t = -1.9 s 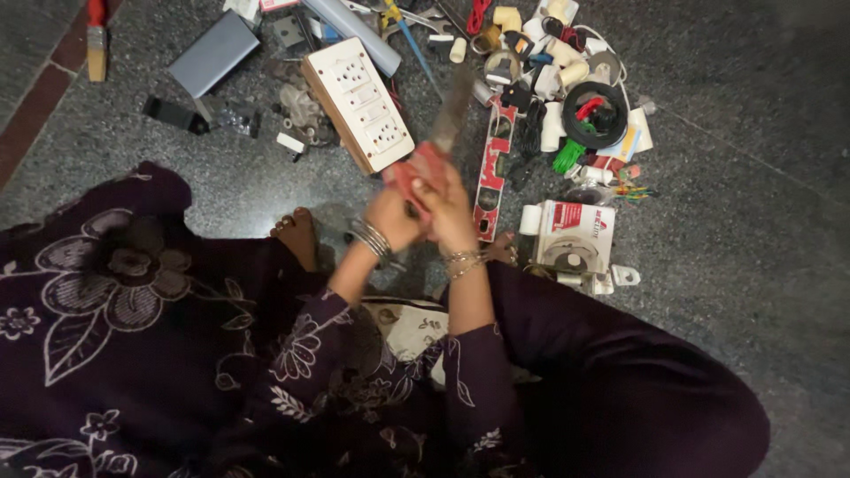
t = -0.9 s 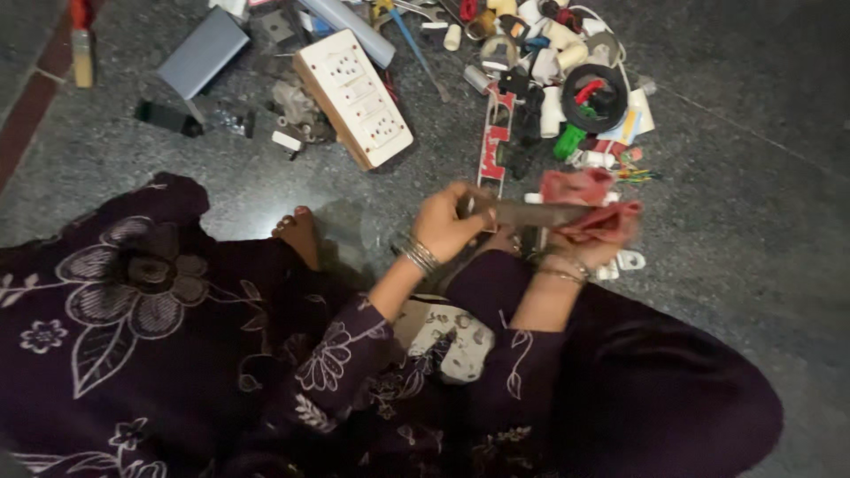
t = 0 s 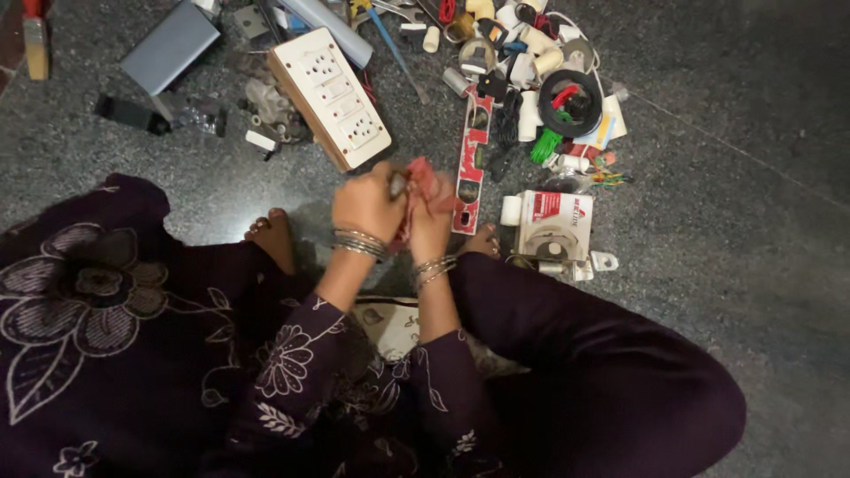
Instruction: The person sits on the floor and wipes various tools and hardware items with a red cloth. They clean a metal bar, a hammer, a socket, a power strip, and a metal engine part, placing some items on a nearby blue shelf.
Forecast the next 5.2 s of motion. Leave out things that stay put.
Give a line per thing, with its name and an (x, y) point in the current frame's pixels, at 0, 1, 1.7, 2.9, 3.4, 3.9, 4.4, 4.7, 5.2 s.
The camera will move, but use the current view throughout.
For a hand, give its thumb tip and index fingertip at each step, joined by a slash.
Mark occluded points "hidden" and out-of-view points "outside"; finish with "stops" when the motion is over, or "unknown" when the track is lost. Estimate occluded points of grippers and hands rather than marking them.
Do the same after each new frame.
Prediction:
red cloth: (425, 193) (417, 187) (336, 156) (377, 152) (433, 164) (384, 147) (382, 137) (384, 191) (384, 169)
flat metal file: (398, 186) (412, 139) hidden hidden hidden hidden hidden hidden hidden
left hand: (404, 187)/(395, 174) (426, 139)/(408, 131) (415, 155)/(403, 132) (373, 99)/(382, 91) (407, 143)/(393, 73) (368, 108)/(365, 90) (375, 111)/(370, 94) (385, 132)/(356, 75) (366, 119)/(338, 84)
right hand: (418, 185)/(420, 179) (396, 188)/(405, 163) (379, 196)/(379, 174) (392, 218)/(382, 205) (446, 158)/(435, 128) (377, 153)/(380, 125) (381, 157)/(389, 117) (373, 184)/(383, 166) (365, 165)/(378, 136)

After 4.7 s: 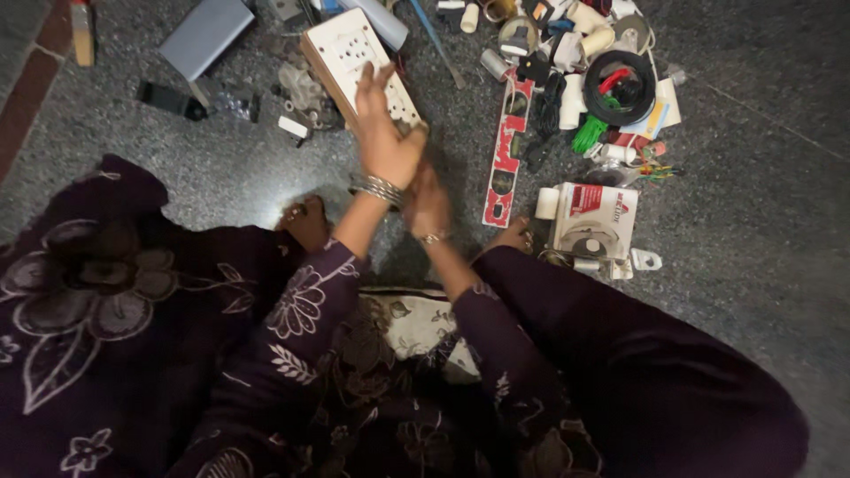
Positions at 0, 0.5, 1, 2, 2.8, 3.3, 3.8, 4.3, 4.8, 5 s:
red cloth: (416, 183) (417, 162) (391, 143) hidden (416, 167) (454, 181) (464, 182) (483, 178) (587, 188) (548, 197)
flat metal file: hidden hidden hidden (444, 151) (393, 163) (399, 164) (400, 167) (385, 159) (477, 195) (457, 189)
left hand: (420, 124)/(392, 64) (400, 110)/(373, 74) (374, 107)/(342, 71) (485, 159)/(461, 154) (361, 99)/(359, 100) (330, 104)/(338, 104) (376, 142)/(375, 141) (222, 85)/(251, 110) (372, 135)/(372, 163) (354, 124)/(353, 154)
right hand: (405, 176)/(416, 158) (398, 158)/(412, 128) (380, 168)/(394, 118) (414, 168)/(415, 141) (396, 197)/(420, 172) (429, 186)/(457, 172) (456, 181)/(470, 167) (550, 169)/(535, 154) (666, 206)/(643, 205) (580, 173)/(575, 174)

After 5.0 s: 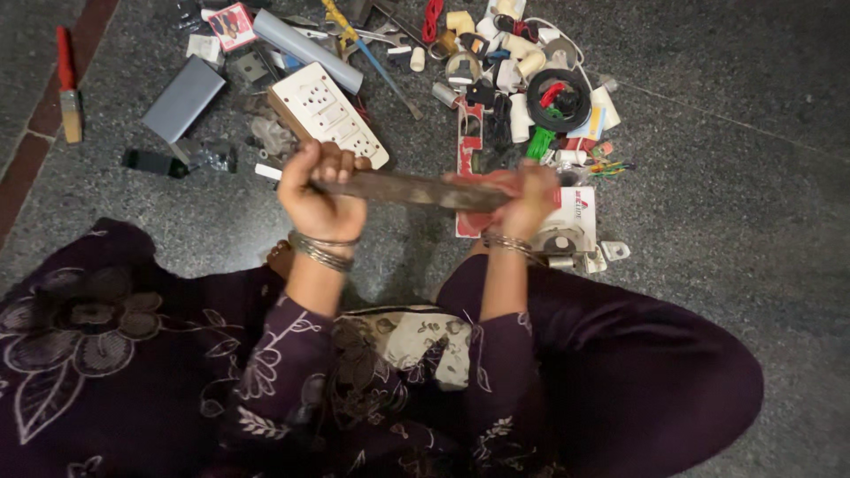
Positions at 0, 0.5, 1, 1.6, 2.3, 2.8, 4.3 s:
red cloth: (505, 197) (414, 286) (414, 189) (452, 193) (413, 123) (420, 187) (397, 162)
flat metal file: (412, 191) (367, 165) (362, 124) (339, 231) (351, 227) (348, 222) (288, 196)
blue chisel with yellow grip: (364, 49) (364, 49) (364, 49) (364, 49) (370, 43) (369, 69) (322, 63)
left hand: (310, 145)/(314, 172) (287, 41)/(308, 91) (410, 110)/(405, 112) (435, 252)/(431, 243) (427, 253)/(427, 249) (423, 248)/(422, 244) (379, 45)/(387, 83)
right hand: (528, 170)/(525, 172) (433, 249)/(399, 224) (402, 200)/(418, 165) (468, 168)/(471, 160) (408, 132)/(418, 97) (411, 158)/(424, 158) (411, 165)/(414, 133)

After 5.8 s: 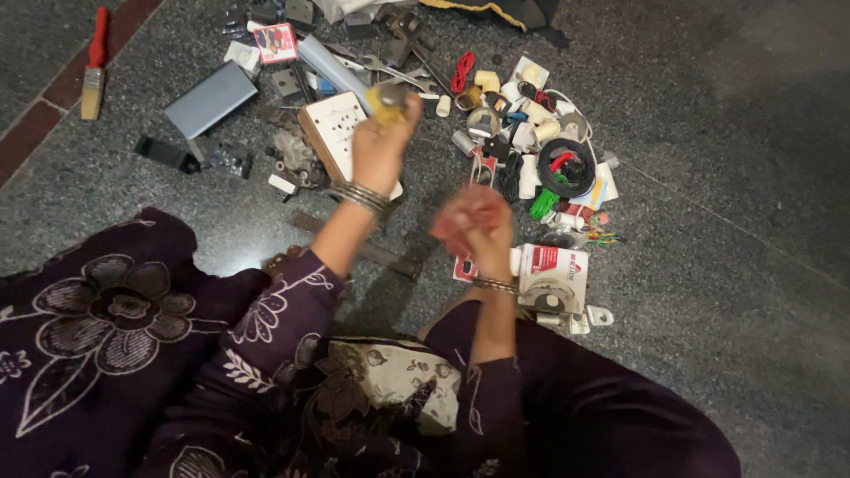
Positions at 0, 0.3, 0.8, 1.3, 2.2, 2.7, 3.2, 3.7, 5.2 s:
red cloth: (469, 218) (424, 240) (414, 250) (467, 190) (501, 229) (496, 267) (426, 253) (437, 233) (414, 275)
blue chisel with yellow grip: (389, 109) (455, 165) (426, 194) (458, 192) (401, 223) (410, 236) (491, 194) (408, 193) (333, 239)
left hand: (415, 101)/(411, 134) (471, 162)/(466, 183) (434, 121)/(424, 156) (451, 211)/(448, 191) (451, 249)/(446, 239) (463, 270)/(460, 254) (493, 195)/(490, 190) (386, 88)/(402, 119) (297, 223)/(280, 221)
right hand: (448, 219)/(461, 204) (405, 227)/(426, 205) (408, 255)/(429, 227) (456, 215)/(483, 184) (488, 225)/(494, 222) (513, 232)/(511, 221) (424, 221)/(447, 186) (417, 229)/(428, 214) (404, 276)/(411, 261)

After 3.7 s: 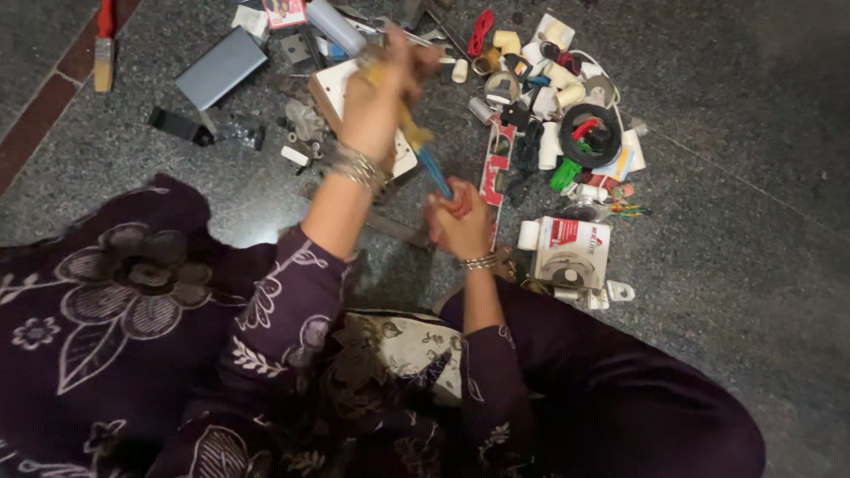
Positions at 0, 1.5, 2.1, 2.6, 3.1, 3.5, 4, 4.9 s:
red cloth: (454, 206) (430, 249) (429, 229) (428, 244) (448, 215) (465, 214) (457, 216) (454, 209)
blue chisel with yellow grip: (425, 154) (352, 226) (353, 237) stops
white and wooden socket box: (348, 109) (348, 109) (364, 107) (412, 129) (441, 111) (435, 113) (437, 104) (449, 111)
grey plastic pipe: (339, 29) (339, 29) (339, 29) (339, 29) (378, 74) (399, 83) stops
slim dark metal tool: hidden hidden hidden hidden (322, 55) (322, 55) (322, 55) (361, 45)
white tape ring: hidden hidden hidden (330, 77) (330, 77) (330, 77) (340, 87) (358, 103)
left hand: (401, 49)/(418, 84) (313, 197)/(296, 194) (373, 162)/(348, 162) (436, 198)/(403, 181) (398, 159)/(396, 151) (345, 101)/(317, 79) (361, 98)/(332, 98) (357, 74)/(359, 72)
right hand: (434, 202)/(445, 186) (420, 250)/(428, 235) (424, 221)/(427, 205) (453, 208)/(421, 213) (474, 184)/(444, 203) (488, 185)/(462, 202) (475, 190)/(457, 196) (476, 181)/(471, 180)

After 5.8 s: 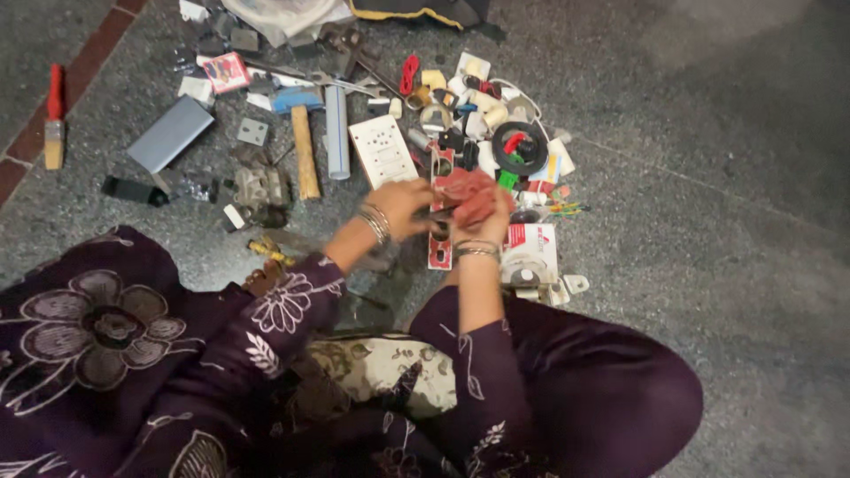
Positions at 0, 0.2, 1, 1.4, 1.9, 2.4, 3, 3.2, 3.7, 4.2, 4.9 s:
red cloth: (467, 197) (500, 213) (434, 235) (515, 222) (463, 197) (397, 229) (395, 240) (390, 232) (372, 241) (400, 170) (345, 81)
slim dark metal tool: (440, 212) (469, 242) (446, 187) (431, 152) (435, 184) (396, 169) (385, 174) (381, 175) (372, 179) (385, 120) hidden
left hand: (426, 224)/(433, 200) (382, 170)/(382, 156) (445, 185)/(429, 197) (412, 136)/(414, 140) (445, 195)/(440, 192) (401, 136)/(378, 149) (423, 165)/(401, 190) (414, 163)/(385, 184) (401, 145)/(380, 169) (386, 99)/(358, 88) (317, 19)/(332, 45)
right hand: (500, 188)/(482, 179) (533, 189)/(508, 190) (457, 186)/(446, 191) (547, 200)/(529, 196) (477, 189)/(456, 173) (391, 228)/(397, 212) (386, 225)/(382, 200) (375, 216)/(376, 185) (369, 227)/(364, 202) (374, 164)/(389, 150) (329, 91)/(326, 60)

